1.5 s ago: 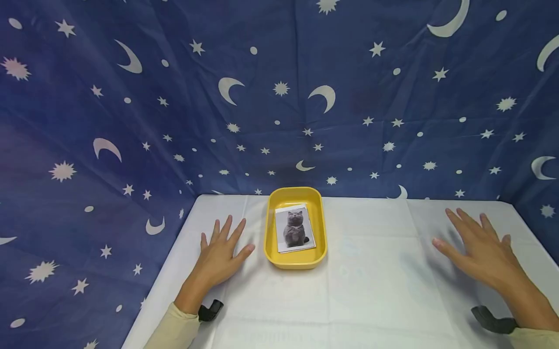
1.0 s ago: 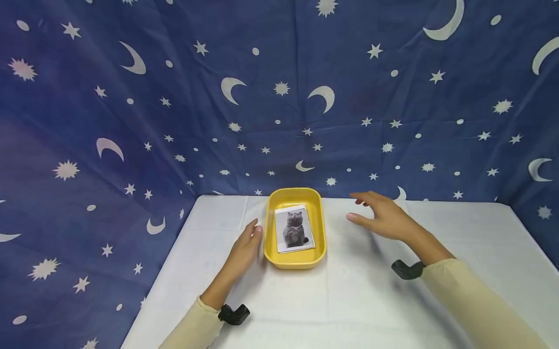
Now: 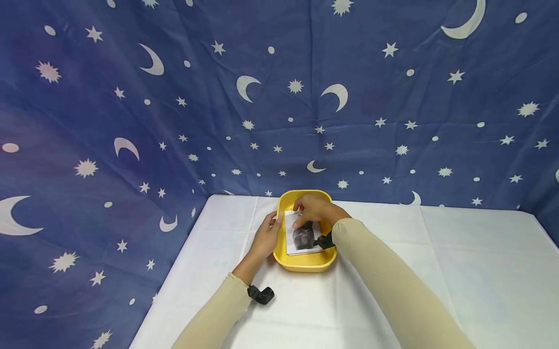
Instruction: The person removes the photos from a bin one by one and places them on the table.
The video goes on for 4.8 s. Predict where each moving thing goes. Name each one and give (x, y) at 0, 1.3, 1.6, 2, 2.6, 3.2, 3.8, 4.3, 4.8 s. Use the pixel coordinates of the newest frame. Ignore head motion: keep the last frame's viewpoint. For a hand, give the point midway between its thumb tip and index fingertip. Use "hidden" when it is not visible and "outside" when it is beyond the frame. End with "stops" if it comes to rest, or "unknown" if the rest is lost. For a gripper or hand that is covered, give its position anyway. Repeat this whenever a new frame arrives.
gray cat photo: (304, 233) (301, 233) (307, 224) (345, 210) (361, 227) (354, 226) (350, 225) (345, 213) (345, 213)
right hand: (293, 218) (294, 214) (303, 203) (343, 189) (358, 205) (350, 209) (348, 208) (336, 199) (307, 190)

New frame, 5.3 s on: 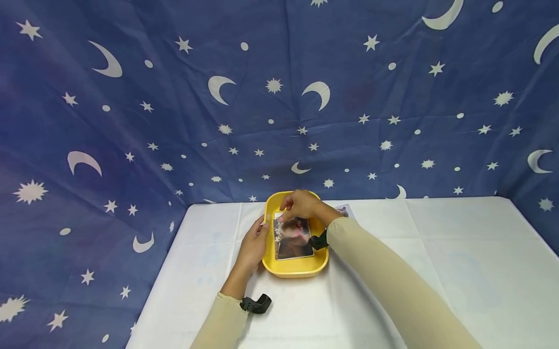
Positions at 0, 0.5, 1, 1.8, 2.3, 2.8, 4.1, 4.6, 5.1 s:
brown monkey photo: (293, 237) (294, 238) (294, 244) (295, 251) (291, 250) (293, 250) (362, 275) (359, 276) (350, 282)
right hand: (279, 215) (286, 226) (285, 225) (288, 235) (291, 231) (294, 230) (365, 253) (366, 256) (351, 232)

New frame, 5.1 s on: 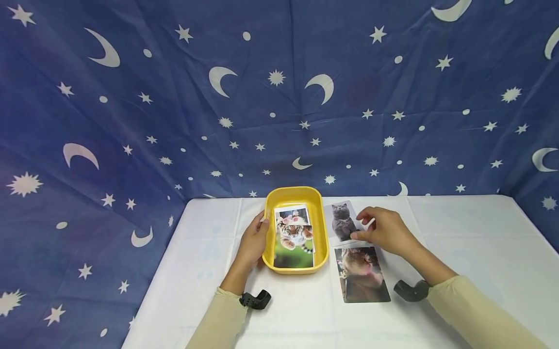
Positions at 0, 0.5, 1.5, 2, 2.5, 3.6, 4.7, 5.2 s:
tiger cub photo: (293, 246) (293, 246) (294, 247) (295, 247) (293, 245) (298, 221) (410, 272) (407, 275)
right hand: (353, 229) (290, 209) (283, 230) (284, 233) (285, 229) (299, 198) (400, 245) (399, 244)

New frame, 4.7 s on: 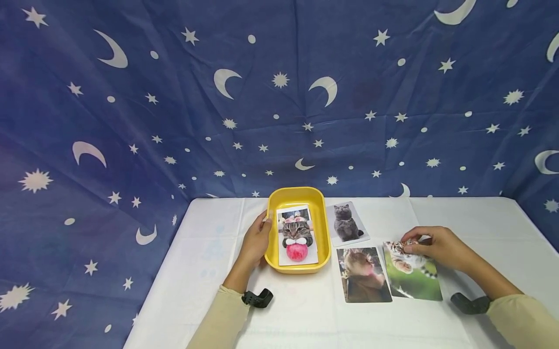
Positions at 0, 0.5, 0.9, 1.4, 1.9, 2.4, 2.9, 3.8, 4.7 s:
tiger cub photo: (411, 270) (409, 273) (400, 263) stops
photo of tabby cat with pink ball: (298, 242) (298, 242) (298, 242) (298, 242) (296, 242) (296, 246) (294, 244) (387, 211) (391, 221)
right hand: (402, 246) (401, 245) (373, 221) (294, 205) (283, 223) (286, 230) (290, 231) (389, 193) (393, 205)

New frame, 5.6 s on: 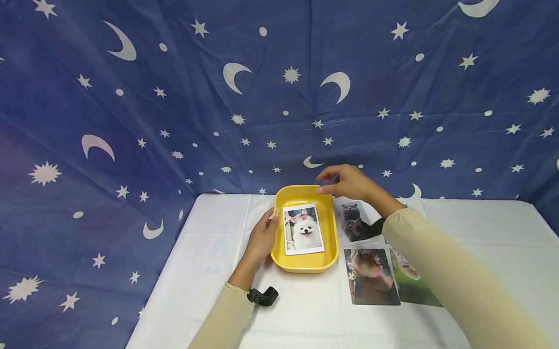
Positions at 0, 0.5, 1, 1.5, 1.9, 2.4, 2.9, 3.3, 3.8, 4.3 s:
white puppy photo: (303, 229) (301, 231) (298, 240) (300, 242) (300, 240) (385, 228) (476, 266) (478, 279) (467, 278) (467, 278)
right hand: (317, 187) (289, 209) (294, 216) (292, 220) (299, 218) (388, 196) (466, 232) (465, 247) (459, 237) (351, 197)

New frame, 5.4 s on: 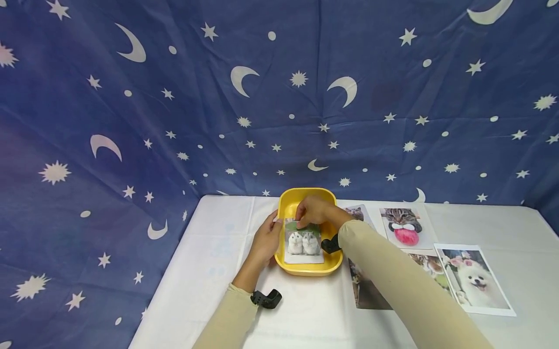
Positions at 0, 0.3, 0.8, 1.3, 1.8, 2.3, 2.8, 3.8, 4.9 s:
photo of two white hamsters: (303, 241) (305, 247) (308, 247) (308, 245) (406, 199) (455, 215) (449, 222) stops
right hand: (297, 224) (296, 229) (299, 234) (307, 229) (413, 180) (452, 195) (447, 200) (329, 185) (297, 231)

